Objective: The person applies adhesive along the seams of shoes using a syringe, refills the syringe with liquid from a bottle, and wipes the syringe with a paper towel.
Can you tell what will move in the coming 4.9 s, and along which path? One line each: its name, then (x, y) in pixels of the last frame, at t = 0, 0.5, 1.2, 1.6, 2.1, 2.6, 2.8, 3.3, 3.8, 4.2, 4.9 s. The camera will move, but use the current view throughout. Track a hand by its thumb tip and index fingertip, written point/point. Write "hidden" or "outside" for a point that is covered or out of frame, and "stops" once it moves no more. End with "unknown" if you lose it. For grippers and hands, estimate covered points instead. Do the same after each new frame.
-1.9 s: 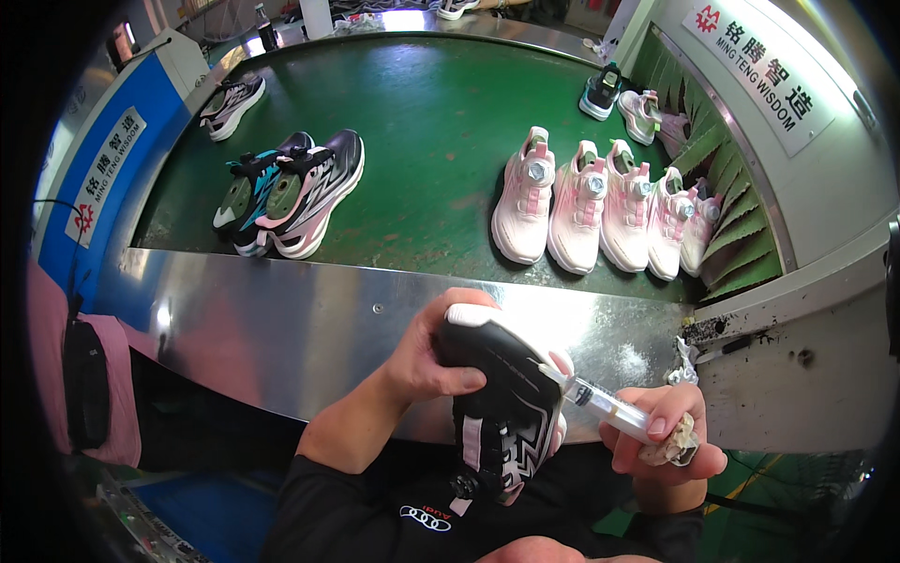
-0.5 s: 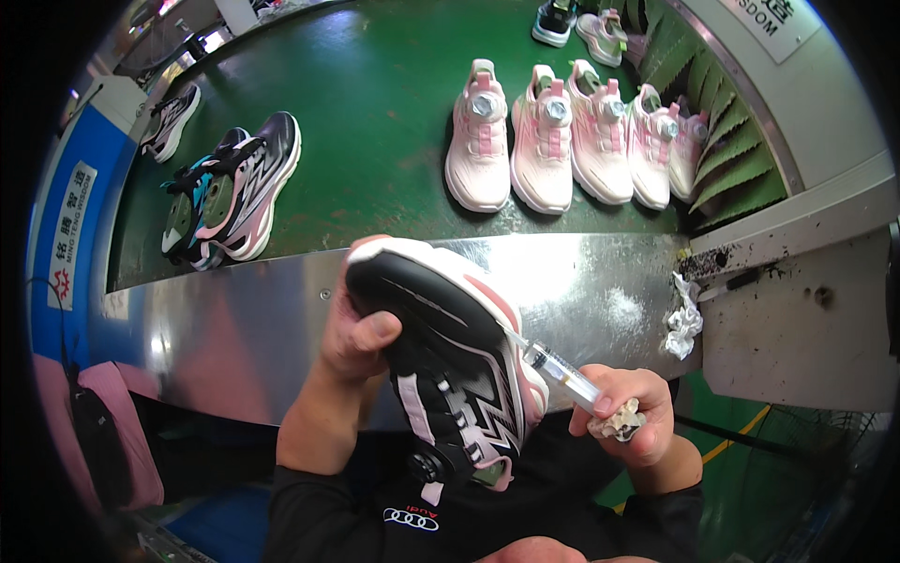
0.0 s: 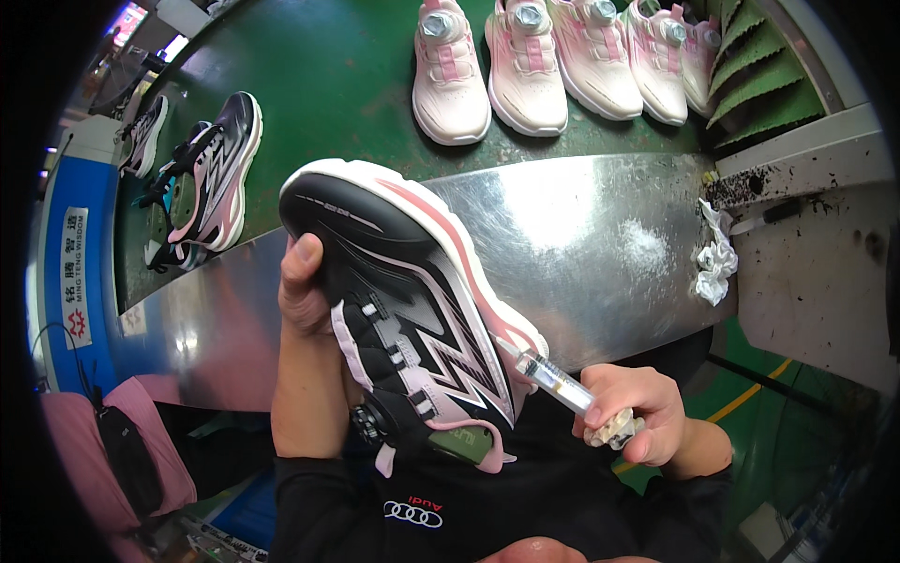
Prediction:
clear syringe with padded plunger: (557, 383) (567, 417) (545, 392) (525, 397) (530, 395) (564, 469) (604, 490) (648, 475) (630, 464) (616, 463) (617, 464)
black and pink sneaker: (415, 317) (412, 316) (350, 339) (369, 357) (421, 363) (455, 356) (474, 353) (523, 345) (534, 329) (534, 321) (532, 314)
left hand: (304, 240)/(345, 180) (299, 211)/(347, 183) (244, 308)/(268, 291) (260, 399)/(273, 369) (363, 473)/(368, 407) (432, 474)/(475, 411) (480, 461)/(522, 416) (555, 414)/(581, 382) (571, 397)/(599, 365) (581, 395)/(610, 357) (581, 390)/(611, 357)
right hand: (633, 464)/(586, 421) (620, 490)/(590, 454) (575, 468)/(565, 431) (546, 474)/(541, 438) (546, 489)/(539, 442) (583, 553)/(574, 513) outside/(612, 534) (623, 559)/(641, 524) (594, 517)/(612, 502) (584, 502)/(598, 494) (589, 499)/(602, 495)

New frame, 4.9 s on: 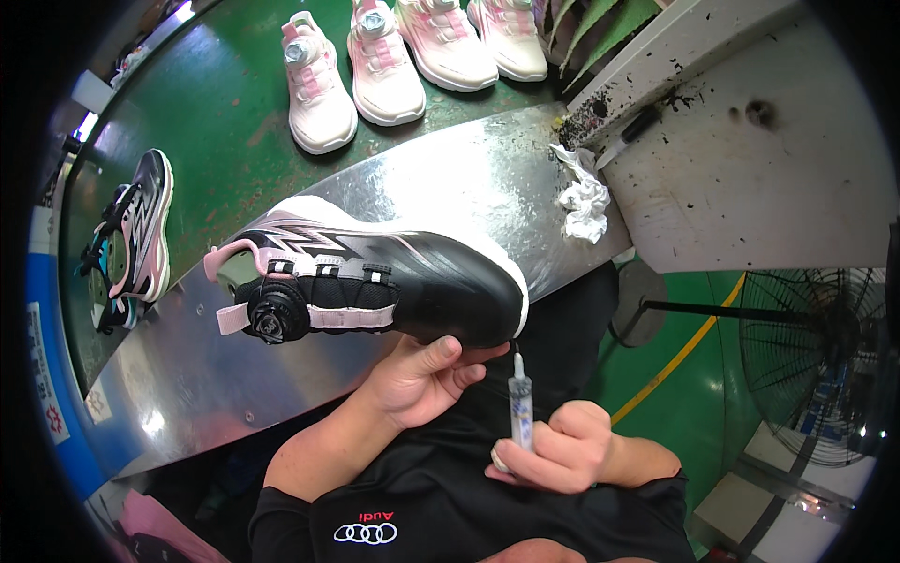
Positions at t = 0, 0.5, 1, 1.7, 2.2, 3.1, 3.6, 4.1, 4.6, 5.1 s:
clear syringe with padded plunger: (520, 412) (495, 249) (466, 229) (481, 229) (516, 244) (342, 320) (229, 342) (221, 341) (263, 318) (336, 308)
black and pink sneaker: (374, 279) (291, 339) (274, 106) stops
black and pink sneaker: (142, 228) (142, 228) (142, 228) (163, 221) (257, 297) (302, 321) (317, 347) (313, 349) (297, 335) (273, 323)
left hand: (447, 341)/(475, 306) (284, 458)/(299, 394) (233, 231)/(241, 224) (162, 259)/(131, 230) (196, 324)/(177, 288) (221, 327)/(210, 238) (255, 373)/(206, 275) (248, 377)/(200, 276) (227, 359)/(194, 257) (185, 313)/(213, 236)
right hand: (506, 456)/(512, 447) (481, 322)/(482, 286) (455, 297)/(453, 258) (461, 291)/(465, 256) (502, 305)/(509, 263) (599, 465)/(399, 354) (341, 487)/(266, 377) (290, 462)/(261, 375) (380, 426)/(312, 358) (451, 391)/(378, 345)

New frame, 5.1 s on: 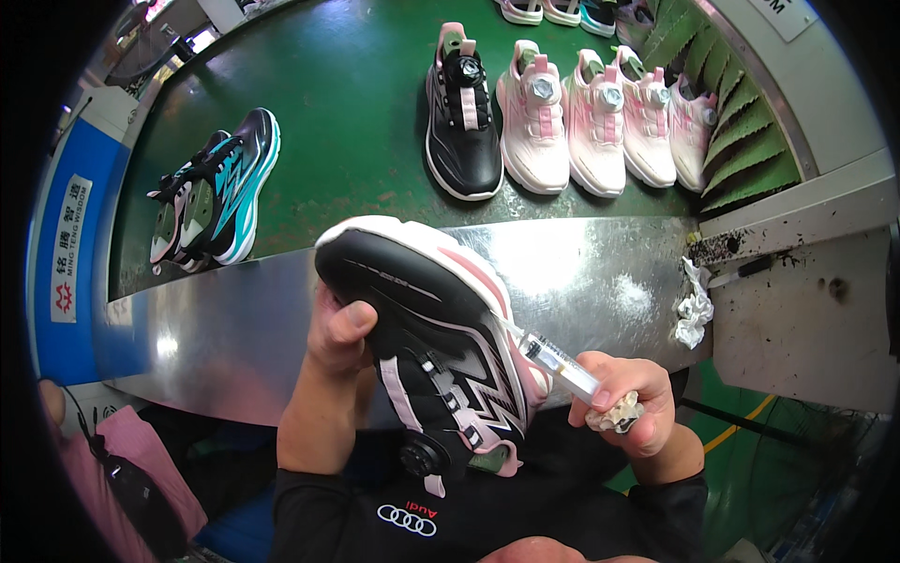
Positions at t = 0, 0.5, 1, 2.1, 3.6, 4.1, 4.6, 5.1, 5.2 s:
clear syringe with padded plunger: (561, 367) (562, 400) (573, 428) (535, 406) (632, 496) (639, 484) (619, 471) stops
black and pink sneaker: (439, 345) (439, 335) (441, 337) (384, 373) (500, 381) (530, 374) (544, 351) stops
left hand: (370, 314)/(404, 237) (341, 271)/(386, 219) (326, 241)/(382, 217) (273, 414)/(276, 374) (529, 464)/(560, 426) (573, 421)/(589, 380) (578, 411)/(606, 380) stops
right hand: (647, 448)/(591, 405) (625, 468)/(585, 436) (623, 491)/(592, 461) (551, 478)/(550, 445) outside/(636, 539) (612, 556)/(630, 526) (584, 509)/(602, 501) (583, 503)/(598, 495) (585, 503)/(598, 494)

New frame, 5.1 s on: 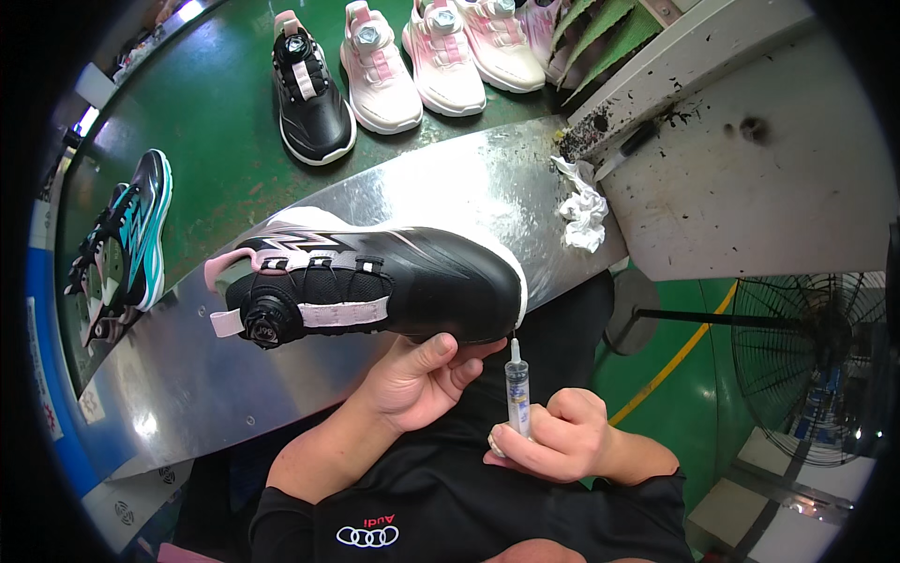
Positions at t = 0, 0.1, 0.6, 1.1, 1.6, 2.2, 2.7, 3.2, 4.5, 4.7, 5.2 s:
clear syringe with padded plunger: (517, 398) (517, 398) (574, 354) (491, 308) (552, 261) (535, 258) (552, 273) (483, 257) (332, 291) (340, 282) (382, 280)
black and pink sneaker: (373, 281) (373, 281) (354, 323) (247, 173) (284, 112) stops
black and teal sneaker: (139, 235) (139, 235) (139, 235) (139, 235) (149, 224) (196, 292) (283, 284) (289, 286) (266, 334) (265, 318) (282, 298)
left hand: (441, 339)/(468, 302) (441, 337)/(469, 302) (393, 417)/(418, 361) (236, 257)/(256, 235) (140, 277)/(121, 264) (191, 379)/(142, 342) (220, 219)/(228, 240) (236, 262)/(244, 191) (275, 330)/(243, 239) (256, 320)/(237, 229) (228, 293)/(240, 214)
right hand: (498, 443)/(502, 431) (500, 442)/(503, 429) (534, 427)/(549, 395) (482, 385)/(487, 342) (550, 298)/(548, 285) (550, 295)/(552, 293) (563, 335)/(550, 297) (560, 367)/(509, 288) (487, 353)/(377, 316) (473, 354)/(387, 314) (481, 350)/(417, 314)

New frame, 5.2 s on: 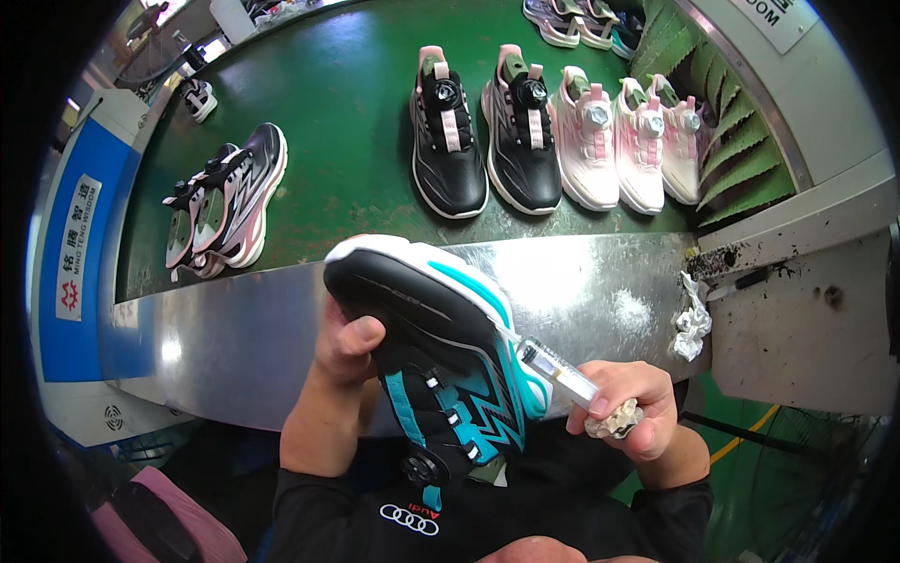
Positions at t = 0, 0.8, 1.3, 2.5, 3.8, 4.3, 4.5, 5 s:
clear syringe with padded plunger: (561, 374) (553, 421) (561, 436) (537, 417) (546, 453) (611, 506) (632, 508) (630, 495)
black and teal sneaker: (443, 359) (446, 340) (443, 344) (393, 367) (489, 395) (536, 400) (557, 402) (574, 397)
left hand: (373, 330)/(396, 243) (330, 268)/(387, 230) (328, 245)/(383, 228) (267, 334)/(292, 318) (425, 503)/(444, 451) (494, 494)/(529, 459) (527, 472)/(552, 448) (557, 441)/(570, 404)
right hand: (637, 456)/(586, 413) (604, 489)/(575, 458) (602, 498)/(579, 470) (557, 487)/(548, 453) (564, 517)/(558, 489) outside/(621, 544) outside/(634, 547) (606, 562)/(625, 536)

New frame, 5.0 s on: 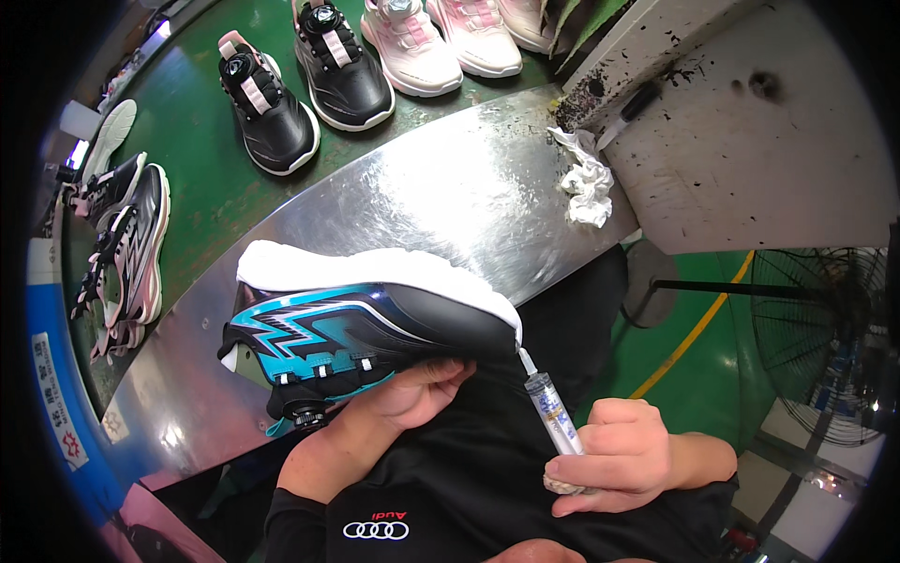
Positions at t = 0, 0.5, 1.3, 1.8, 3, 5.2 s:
clear syringe with padded plunger: (554, 415) (531, 403) (544, 401) (503, 314) (418, 348) (370, 257)
black and teal sneaker: (366, 324) (355, 298) (327, 302) (272, 373) (198, 150) (198, 150)
left hand: (449, 369)/(450, 322) (444, 345)/(469, 305) (455, 343)/(473, 303) (303, 459)/(305, 393) (396, 305)/(428, 309) unknown
right hand: (554, 503)/(558, 472) (520, 454)/(526, 438) (523, 457)/(532, 451) (495, 386)/(500, 358) (445, 410)/(436, 394) (399, 281)/(393, 259)

